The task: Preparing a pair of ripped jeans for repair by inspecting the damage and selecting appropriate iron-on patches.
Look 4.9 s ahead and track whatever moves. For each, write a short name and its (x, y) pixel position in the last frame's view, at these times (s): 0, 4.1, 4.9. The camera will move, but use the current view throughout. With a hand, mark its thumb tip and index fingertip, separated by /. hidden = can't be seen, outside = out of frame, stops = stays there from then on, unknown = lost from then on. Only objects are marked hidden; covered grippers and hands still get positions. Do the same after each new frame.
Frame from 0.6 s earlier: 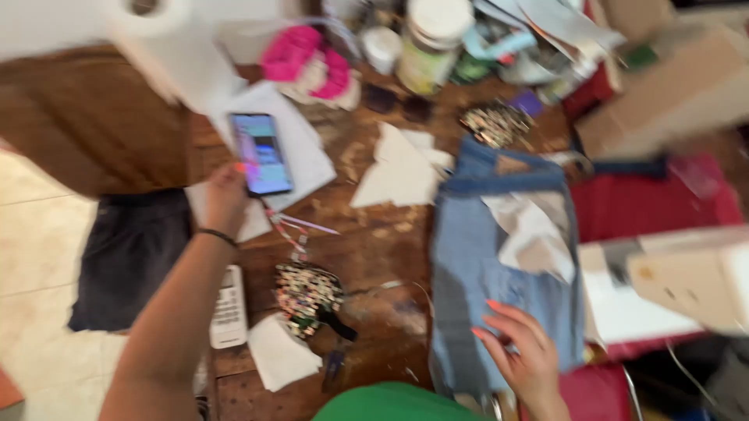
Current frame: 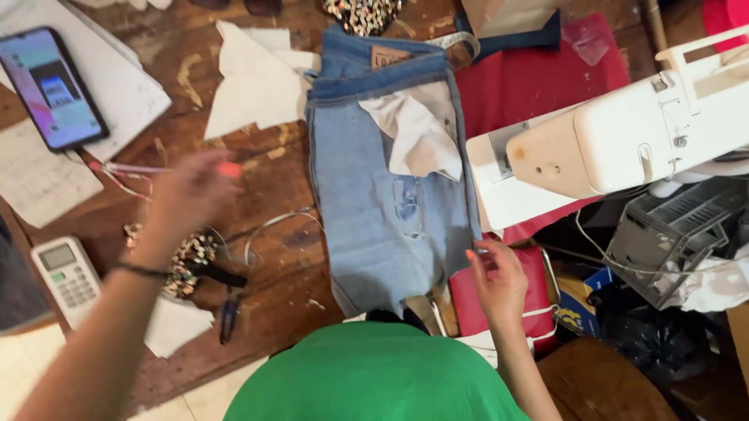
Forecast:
ripped blue jeans: (392, 187) outside outside
left hand: (232, 184)/(226, 155) outside outside
right hand: (472, 252)/(478, 245) outside outside

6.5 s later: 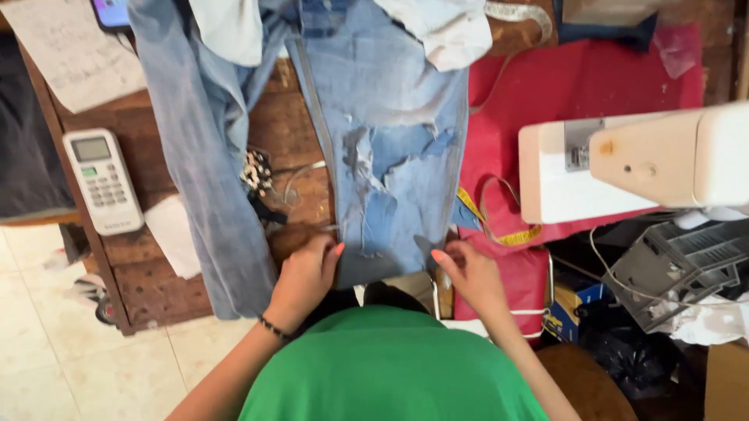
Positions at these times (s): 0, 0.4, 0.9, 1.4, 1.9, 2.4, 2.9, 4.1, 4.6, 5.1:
ripped blue jeans: (369, 117) (384, 125) (381, 127) (368, 118) (367, 116) (358, 126) (359, 132) stops
left hand: (341, 248)/(330, 241) (365, 268)/(356, 270) (381, 312)/(369, 309) (444, 223)/(435, 209) (418, 203)/(416, 193) (425, 223)/(404, 213) (415, 241)/(413, 233) (426, 239)/(425, 228) (427, 238)/(427, 227) (437, 247)/(436, 209)
right hand: (436, 253)/(445, 247) (483, 252)/(477, 251) (467, 282)/(468, 272) (479, 202)/(474, 192) (450, 191)/(451, 182) (432, 222)/(430, 197) (421, 218)/(423, 214) (426, 205)/(420, 191) (425, 205)/(419, 193) (427, 194)/(421, 180)

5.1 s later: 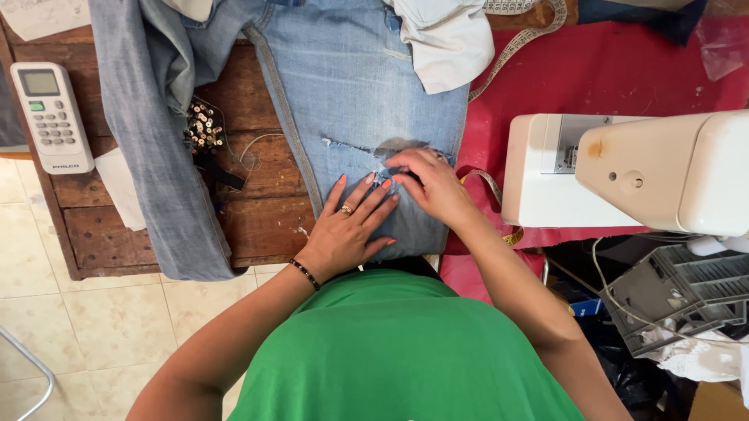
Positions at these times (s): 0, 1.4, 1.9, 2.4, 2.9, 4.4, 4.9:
left hand: (396, 237)/(399, 196) (372, 212)/(351, 157) (359, 207)/(325, 142) (388, 199)/(380, 156) (406, 194)/(416, 183) (416, 188)/(413, 155) (417, 191)/(410, 154)
right hand: (395, 178)/(390, 163) (368, 155)/(372, 153) (373, 154)/(380, 145) (429, 141)/(422, 130) (430, 172)/(432, 166) (439, 160)/(433, 148) (459, 151)/(479, 132)

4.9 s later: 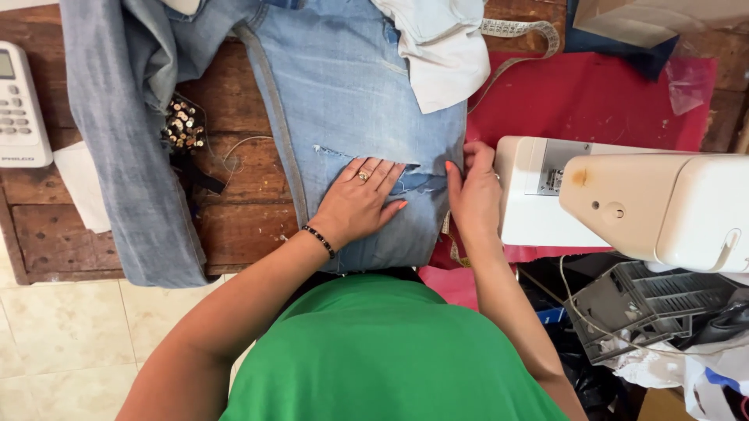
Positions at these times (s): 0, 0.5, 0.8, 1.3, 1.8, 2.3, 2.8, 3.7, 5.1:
ripped blue jeans: (318, 108) (323, 105) (322, 96) (310, 64) (298, 40) (282, 66) (268, 68) outside (339, 370)
light blue iron-on patch: hidden hidden hidden hidden hidden hidden hidden outside (384, 218)
clear plastic patch sleeve: hidden hidden hidden hidden hidden hidden hidden outside (379, 271)
folded orange and cream card label: hidden hidden hidden hidden hidden hidden hidden outside (438, 126)
left hand: (405, 201)/(400, 164) (383, 206)/(378, 178) (370, 209)/(377, 173) (387, 187)/(383, 140) (337, 94)/(348, 85) (303, 110)/(311, 107) (216, 125)/(229, 110) outside (293, 131)/(375, 125)
right hand: (448, 164)/(469, 147) (410, 177)/(412, 157) (402, 184)/(397, 172) (438, 55)/outside (429, 15)/outside (325, 151)/(319, 128) (404, 3)/outside outside (447, 197)/(415, 232)

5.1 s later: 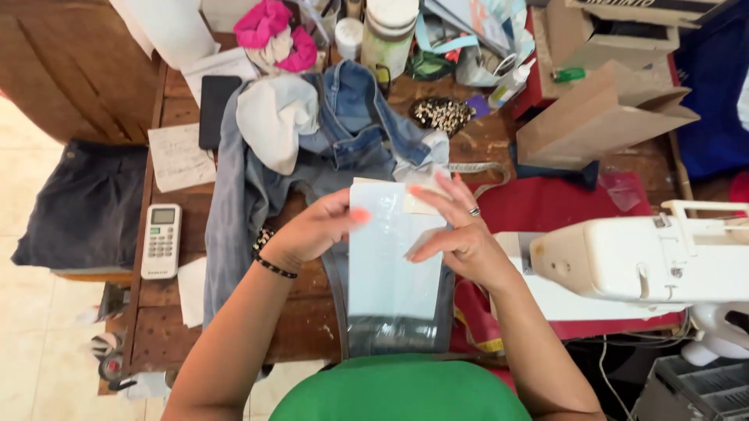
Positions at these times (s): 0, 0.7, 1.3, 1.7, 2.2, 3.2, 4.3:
light blue iron-on patch: (393, 251) (360, 237) (320, 257) (354, 228) (364, 245) (419, 231) (371, 241)
clear plastic patch sleeve: (393, 287) (329, 258) (278, 290) (323, 239) (292, 280) hidden hidden
folded orange and cream card label: (415, 196) (399, 177) (350, 208) (362, 188) (399, 193) (480, 187) (443, 185)
left hand: (343, 204)/(384, 203) (367, 203)/(386, 176) (333, 220)/(324, 220) (329, 265)/(340, 210) (310, 246)/(323, 223) unknown
right hand: (428, 235)/(412, 256) (395, 211)/(411, 194) (365, 217)/(379, 215) (386, 228)/(409, 228) (421, 225)/(420, 226) (473, 252)/(470, 241) (455, 230)/(430, 220)

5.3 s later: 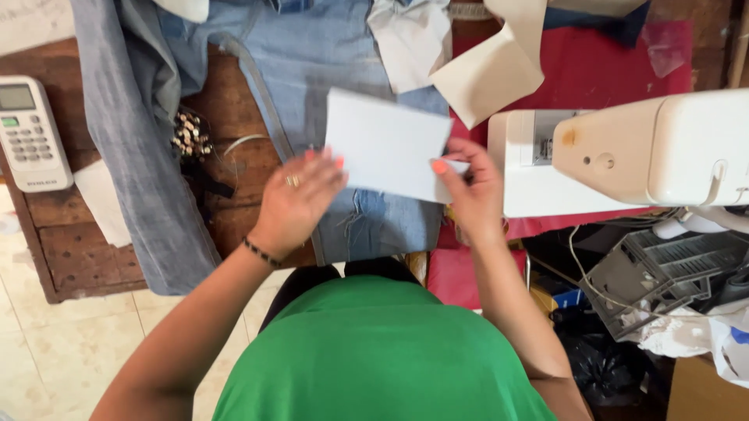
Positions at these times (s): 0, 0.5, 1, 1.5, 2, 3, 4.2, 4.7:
light blue iron-on patch: (389, 146) (389, 207) (380, 205) (374, 201) (372, 190) outside outside outside
left hand: (338, 179)/(345, 175) (356, 167)/(366, 148) (350, 167)/(345, 155) (338, 165)/(330, 144) (333, 149)/(323, 137) outside outside outside
right hand: (436, 163)/(450, 143) (395, 257)/(394, 253) (379, 256)/(384, 264) (378, 253)/(383, 263) (382, 246)/(385, 254) outside unknown

